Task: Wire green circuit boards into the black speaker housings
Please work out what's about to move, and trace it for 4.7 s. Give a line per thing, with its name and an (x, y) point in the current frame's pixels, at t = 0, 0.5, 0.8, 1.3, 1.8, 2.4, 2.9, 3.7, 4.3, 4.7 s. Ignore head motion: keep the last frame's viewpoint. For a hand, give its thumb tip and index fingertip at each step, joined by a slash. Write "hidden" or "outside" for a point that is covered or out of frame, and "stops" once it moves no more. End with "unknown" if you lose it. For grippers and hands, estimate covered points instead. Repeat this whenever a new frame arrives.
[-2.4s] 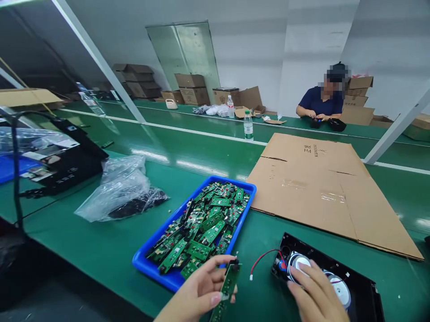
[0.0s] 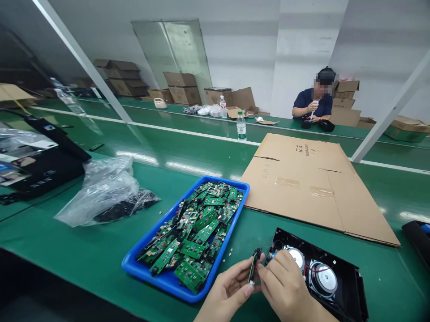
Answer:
green circuit board: (254, 267) (267, 290) (272, 285) (280, 278) (288, 264) (292, 259) (293, 259) (292, 268) (286, 256) (289, 256)
left hand: (251, 286)/(256, 258) (270, 301)/(267, 272) unknown
right hand: (261, 272)/(255, 276) (327, 259)/(318, 260) (332, 264)/(324, 261) (302, 281)/(290, 282) (307, 253)/(298, 252) (303, 263)/(301, 277) (305, 265)/(300, 277) (299, 268)/(296, 270) (322, 255)/(317, 259) (310, 267)/(305, 272)

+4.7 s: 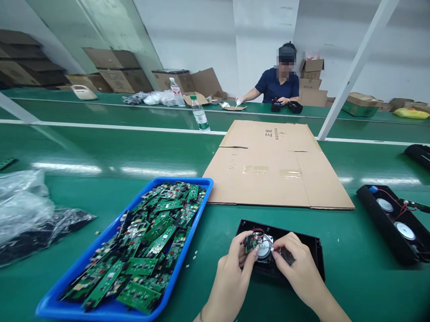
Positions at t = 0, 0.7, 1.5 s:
green circuit board: (253, 244) (258, 252) (263, 249)
left hand: (254, 249)/(254, 235) (257, 256)/(264, 243) (260, 255)/(272, 241)

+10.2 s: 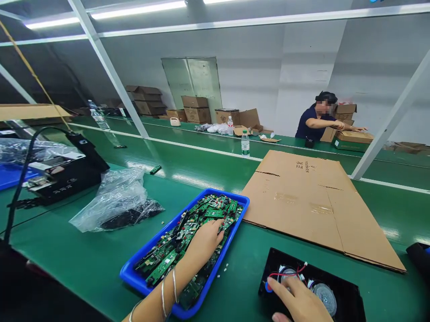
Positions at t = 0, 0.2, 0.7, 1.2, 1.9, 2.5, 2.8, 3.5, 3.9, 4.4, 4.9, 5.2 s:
green circuit board: hidden (210, 234) (251, 257) (268, 258) (259, 268) (263, 279) (262, 275) (264, 276) (265, 280) (276, 305) (289, 281) (291, 281)
left hand: (226, 230)/(227, 225) (220, 234)/(219, 225) (251, 266)/(250, 250) (269, 270)/(266, 259) (265, 277)/(263, 259) (266, 275)/(266, 247) (268, 281)/(266, 255) (270, 283)/(270, 259) (272, 294)/(271, 267) (281, 304)/(280, 293) (291, 280)/(286, 272) (293, 282)/(290, 272)
right hand: (276, 313)/(266, 283) (274, 284)/(273, 253) (289, 247)/(288, 241) (275, 269)/(272, 273) (281, 270)/(274, 274) (274, 272)/(269, 280) (274, 273)/(268, 280) (275, 276)/(268, 281) (274, 278)/(266, 282) (318, 272)/(315, 276) (308, 280)/(303, 281) (305, 285)/(300, 293)

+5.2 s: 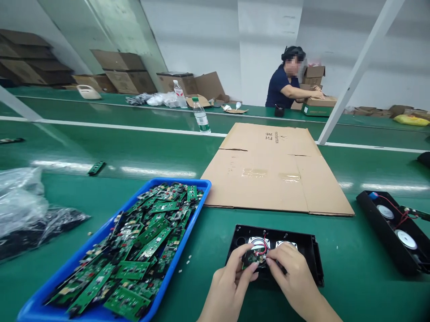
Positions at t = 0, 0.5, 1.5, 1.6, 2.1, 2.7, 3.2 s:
green circuit board: (255, 258) (256, 259) (252, 265) (253, 266) (253, 265) (252, 260) (256, 257)
left hand: (256, 259)/(255, 248) (255, 265)/(257, 250) (253, 269)/(264, 255) (254, 271)/(264, 256) (253, 268)/(264, 257) (249, 269)/(254, 255) (254, 261)/(256, 249)
right hand: (270, 256)/(265, 263) (271, 258)/(268, 266) (265, 261)/(261, 260) (265, 261)/(262, 261) (264, 259)/(260, 254) (268, 253)/(259, 249) (275, 253)/(269, 259)

